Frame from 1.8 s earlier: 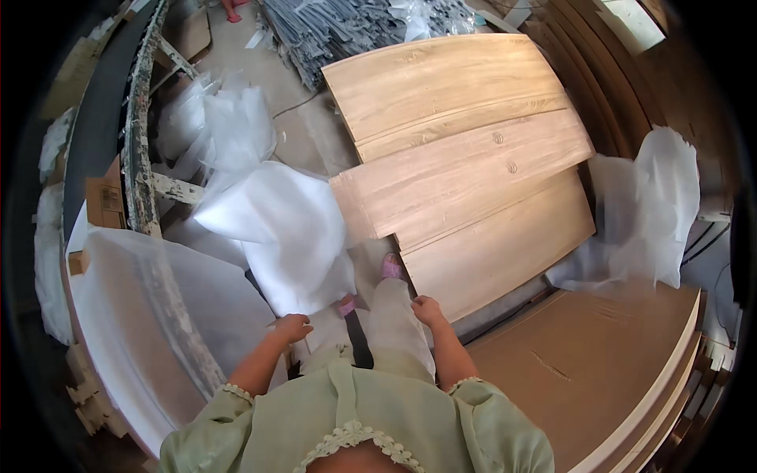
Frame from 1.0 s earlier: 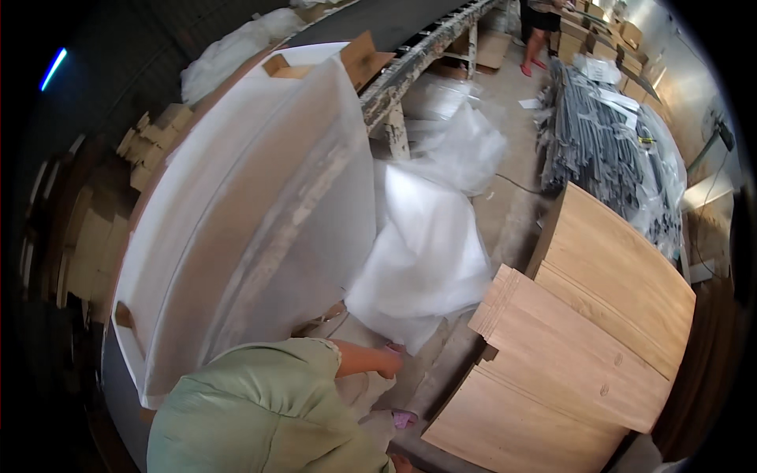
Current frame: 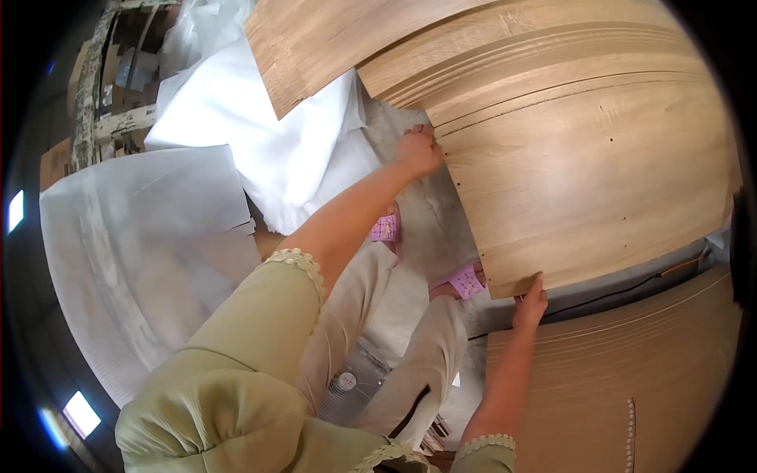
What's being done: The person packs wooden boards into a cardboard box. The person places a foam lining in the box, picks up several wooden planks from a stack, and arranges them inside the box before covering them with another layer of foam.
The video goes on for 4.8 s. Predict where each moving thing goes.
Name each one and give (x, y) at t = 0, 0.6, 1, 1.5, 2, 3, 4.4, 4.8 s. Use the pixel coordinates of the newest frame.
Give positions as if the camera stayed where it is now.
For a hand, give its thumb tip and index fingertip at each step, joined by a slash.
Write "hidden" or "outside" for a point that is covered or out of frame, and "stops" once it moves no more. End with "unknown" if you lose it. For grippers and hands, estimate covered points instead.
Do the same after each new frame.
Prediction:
wide wooden board: (597, 183) (596, 213) (601, 325) (342, 324) (66, 301) (108, 400) (97, 349) (106, 353)
left hand: (434, 145)/(428, 133) (436, 172)/(420, 163) (327, 139)/(300, 149) (37, 220)/(80, 229) unknown
right hand: (542, 276)/(532, 279) (511, 329)/(502, 332) (403, 398)/(392, 383) (605, 355)/(587, 319) unknown

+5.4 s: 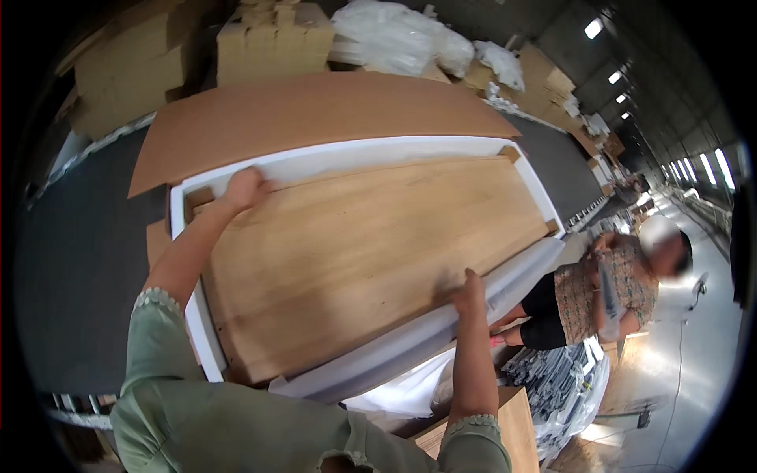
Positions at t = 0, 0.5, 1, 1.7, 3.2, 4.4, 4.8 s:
wide wooden board: (367, 260) (330, 261) (293, 350) hidden hidden hidden hidden
left hand: (276, 184)/(263, 186) (295, 335)/(301, 296) (161, 431)/(162, 429) outside unknown
right hand: (467, 266)/(464, 266) (391, 339)/(384, 330) (311, 419)/(301, 412) (165, 403)/(160, 394) (72, 386)/(74, 384) unknown

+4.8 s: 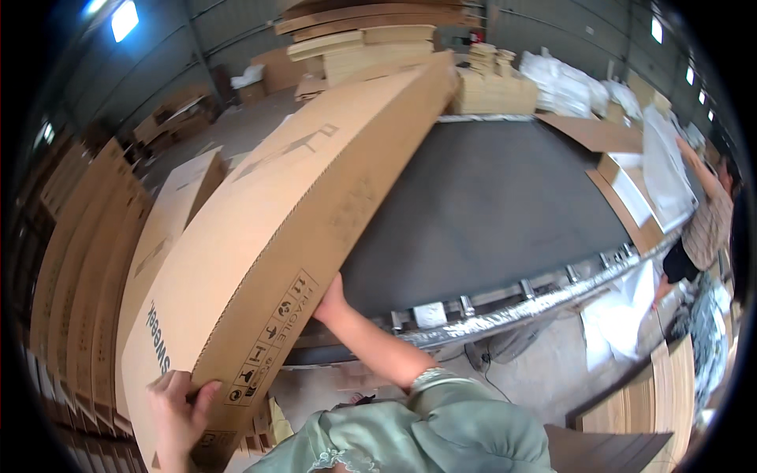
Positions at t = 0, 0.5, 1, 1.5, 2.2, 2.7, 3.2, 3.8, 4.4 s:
printed cardboard box with white lining: (278, 231) (391, 212) (398, 217) (407, 231) (397, 249) (417, 243) (424, 254) (447, 208) (447, 208)
left hand: (211, 386)/(188, 393) (228, 331)/(222, 328) (406, 291)/(398, 287) (348, 320)/(355, 295) (340, 327)/(355, 297) (281, 187)/(295, 173) (348, 154)/(348, 144) (533, 252)/(533, 240) (631, 332)/(633, 328)
right hand: (321, 257)/(296, 258) (522, 341)/(513, 338) (525, 298)/(517, 294) (514, 287)/(521, 281) (493, 280)/(500, 269) (543, 319)/(553, 313) (530, 405)/(541, 400) (595, 383)/(598, 381) (624, 394)/(619, 400)

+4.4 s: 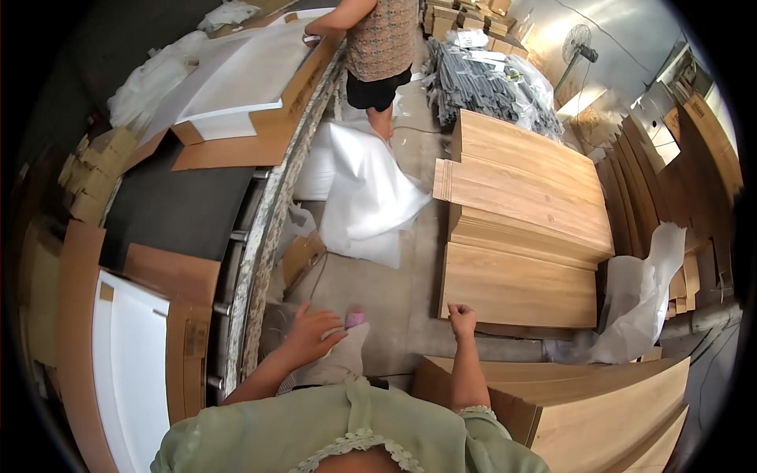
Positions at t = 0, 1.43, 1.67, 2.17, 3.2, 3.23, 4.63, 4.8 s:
narrow wooden plank with two holes: (530, 207) (522, 185) (525, 173) (489, 163) (93, 377) (92, 395) outside outside
left hand: (341, 339)/(340, 328) (417, 226)/(413, 228) (421, 226)/(417, 233) (422, 176)/(422, 180) (128, 388)/(123, 375) (131, 400)/(125, 388) (141, 401)/(138, 390) (188, 413)/(190, 401)
right hand: (450, 303)/(452, 310) (450, 212)/(448, 215) (459, 217)/(456, 221) (507, 242)/(483, 237) (191, 183)/(184, 192) (181, 201)/(173, 207) (254, 467)/(256, 452) outside/(356, 459)

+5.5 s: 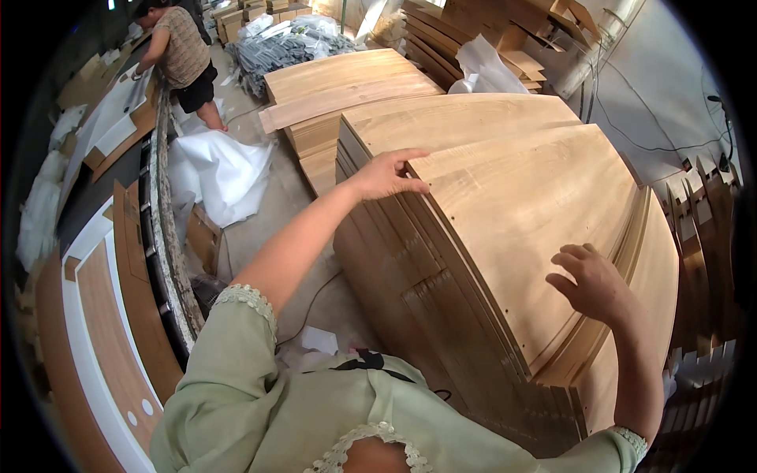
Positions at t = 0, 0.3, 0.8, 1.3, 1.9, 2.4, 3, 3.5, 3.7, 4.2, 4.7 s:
wide grooved wooden board: (526, 219) (528, 205) (440, 220) (323, 252) (253, 293) (155, 414) (149, 434) (139, 406) (137, 409) (163, 441) (161, 422)
left hand: (425, 189)/(427, 154) (429, 150)/(416, 134) (292, 156)/(297, 143) (165, 163)/(160, 180) (182, 189)/(172, 209) (92, 382)/(105, 394) outside (134, 469)/outside (135, 464)/outside (119, 443)/(130, 448) (119, 435)/(129, 438)
right hand: (555, 278)/(560, 262) (514, 338)/(525, 302) (490, 353)/(466, 347) (386, 317)/(369, 303) (469, 271)/(447, 259) (234, 296)/(222, 284) (131, 361)/(131, 361) (141, 351)/(144, 355) (141, 336)/(146, 344) (125, 308)/(140, 313) (137, 278)/(153, 283)

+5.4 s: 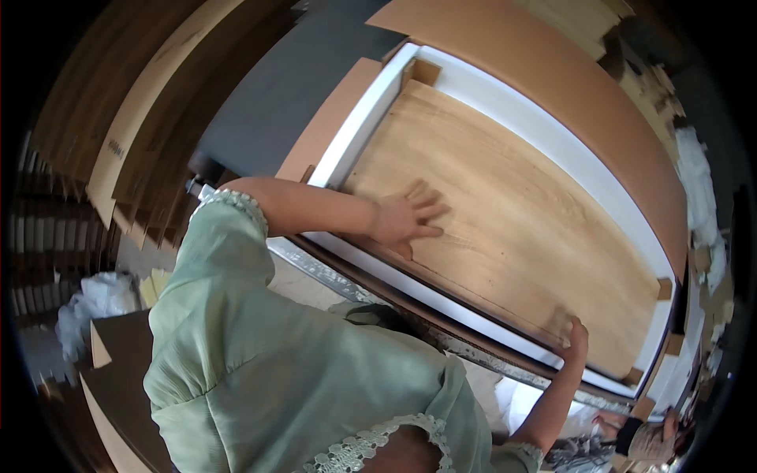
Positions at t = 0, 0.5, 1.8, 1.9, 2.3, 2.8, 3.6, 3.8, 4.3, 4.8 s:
wide grooved wooden board: (503, 225) (540, 257) (540, 257) (540, 257) (540, 257) hidden hidden hidden hidden hidden
left hand: (407, 261)/(442, 233) (417, 265)/(449, 248) (546, 452)/(549, 454) (545, 452)/(549, 453) (549, 441)/(551, 439) (518, 458)/(519, 453) (528, 457)/(532, 452) (522, 460)/(527, 455) outside outside
right hand: (571, 315)/(568, 318) (560, 325)/(565, 320) (461, 457)/(460, 455) (454, 458)/(452, 456) (416, 470)/(411, 467) outside outside outside outside outside

